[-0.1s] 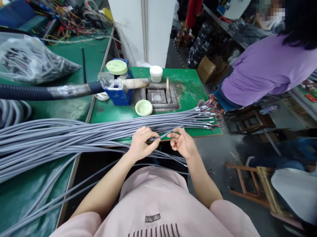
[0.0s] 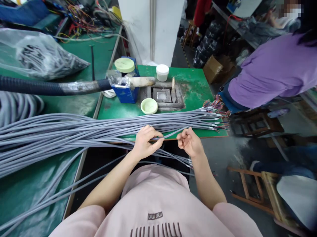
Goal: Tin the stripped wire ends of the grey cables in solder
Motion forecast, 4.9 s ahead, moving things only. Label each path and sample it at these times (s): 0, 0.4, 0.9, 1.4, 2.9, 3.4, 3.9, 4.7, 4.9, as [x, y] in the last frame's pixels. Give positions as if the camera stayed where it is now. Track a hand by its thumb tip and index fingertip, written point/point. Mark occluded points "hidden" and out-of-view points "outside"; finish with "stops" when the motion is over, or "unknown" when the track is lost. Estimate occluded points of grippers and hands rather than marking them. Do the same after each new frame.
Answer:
grey cable with stripped wire ends: [169, 135] [184, 134] [173, 148] [177, 165] [167, 143] [169, 136] [169, 135] [179, 120] [179, 121]
left hand: [163, 137]/[162, 138] [167, 144]/[168, 132] [168, 139]/[169, 141] [174, 132]/[174, 131] [152, 121]/[152, 123] [117, 217]/[121, 192] [113, 181]/[121, 173] [140, 125]/[141, 127] [140, 125]/[140, 127]
right hand: [186, 127]/[181, 136] [219, 132]/[208, 130] [170, 152]/[166, 157] [179, 139]/[175, 144] [156, 111]/[156, 115] [148, 105]/[150, 108] [149, 102]/[152, 104] [165, 91]/[167, 92] [165, 92]/[167, 93]

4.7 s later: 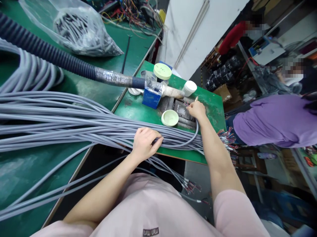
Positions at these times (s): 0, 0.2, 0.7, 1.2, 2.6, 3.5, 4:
grey cable with stripped wire ends: [191, 140] [191, 140] [192, 139] [196, 141] [196, 164] [198, 185] [194, 184]
left hand: [162, 137]/[161, 139] [162, 138]/[161, 139] [162, 138]/[161, 139] [161, 137]/[161, 138] [201, 161]/[205, 161] [205, 170]/[204, 169] [203, 169]/[202, 168]
right hand: [188, 108]/[188, 109] [187, 108]/[188, 109] [188, 108]/[189, 109] [190, 108]/[190, 112] [201, 164]/[192, 174] [214, 155]/[214, 164] [199, 154]/[198, 158]

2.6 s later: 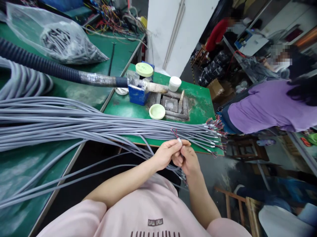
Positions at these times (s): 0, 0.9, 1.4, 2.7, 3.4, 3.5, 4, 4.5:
grey cable with stripped wire ends: [179, 146] [181, 163] [179, 165] [175, 169] [173, 169] [174, 169] [167, 167] [177, 154]
left hand: [182, 142]/[189, 144] [186, 150]/[188, 150] [187, 150]/[187, 151] [184, 149]/[179, 154] [180, 148]/[182, 154] [182, 152]/[181, 160] [169, 147]/[175, 150] [158, 131]/[166, 135]
right hand: [183, 145]/[177, 156] [192, 134]/[192, 142] [180, 136]/[180, 141] [176, 153]/[170, 148] [184, 146]/[179, 142] [180, 141]/[177, 138] [170, 131]/[168, 134] [170, 133]/[167, 125]

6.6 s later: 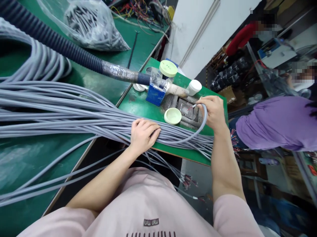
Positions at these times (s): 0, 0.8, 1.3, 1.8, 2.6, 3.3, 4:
grey cable with stripped wire ends: [199, 130] [194, 124] [208, 144] [170, 170] [176, 175] [178, 177] [180, 179]
left hand: [160, 130]/[160, 128] [160, 130]/[161, 128] [160, 129]/[160, 129] [183, 151]/[184, 160] [182, 162]/[188, 167] [181, 160]/[186, 168] [182, 158]/[187, 168]
right hand: [198, 104]/[195, 103] [195, 103]/[193, 103] [204, 117]/[200, 112] [180, 173]/[169, 174] [178, 178]/[171, 179] [178, 181]/[170, 181] [179, 181]/[171, 181]

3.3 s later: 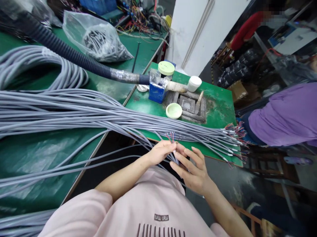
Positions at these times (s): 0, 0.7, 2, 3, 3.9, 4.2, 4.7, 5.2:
grey cable with stripped wire ends: [176, 159] [178, 161] [169, 159] [176, 158] [168, 158] [169, 158] hidden hidden
grey cable with stripped wire ends: hidden hidden hidden [173, 136] [185, 143] [217, 153] [193, 155] [193, 172]
left hand: [178, 144]/[185, 153] [179, 142]/[186, 154] [170, 130]/[169, 128] [165, 135]/[167, 134] [156, 141]/[165, 123] [162, 138]/[167, 127] [186, 143]/[186, 142] [191, 143]/[185, 143]
right hand: [179, 167]/[171, 166] [179, 166]/[172, 165] [179, 181]/[175, 173] [187, 138]/[185, 134] [205, 140]/[202, 140] [284, 182]/[278, 170] [190, 158]/[183, 160] [190, 157]/[183, 161]

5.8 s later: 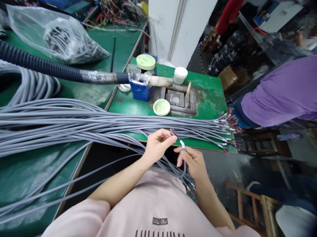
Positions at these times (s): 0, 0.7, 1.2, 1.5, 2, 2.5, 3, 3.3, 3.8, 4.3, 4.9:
grey cable with stripped wire ends: [185, 166] [181, 162] [186, 148] [186, 143] [186, 141] [191, 132] [189, 132] [189, 132] [190, 131] stops
left hand: [179, 137]/[173, 140] [180, 140]/[174, 141] [164, 131]/[164, 131] [159, 131]/[160, 132] stops
right hand: [181, 150]/[173, 151] [182, 141]/[180, 139] [173, 108]/[172, 113] [163, 105]/[165, 109] [165, 105]/[165, 108] [183, 95]/[183, 98] stops

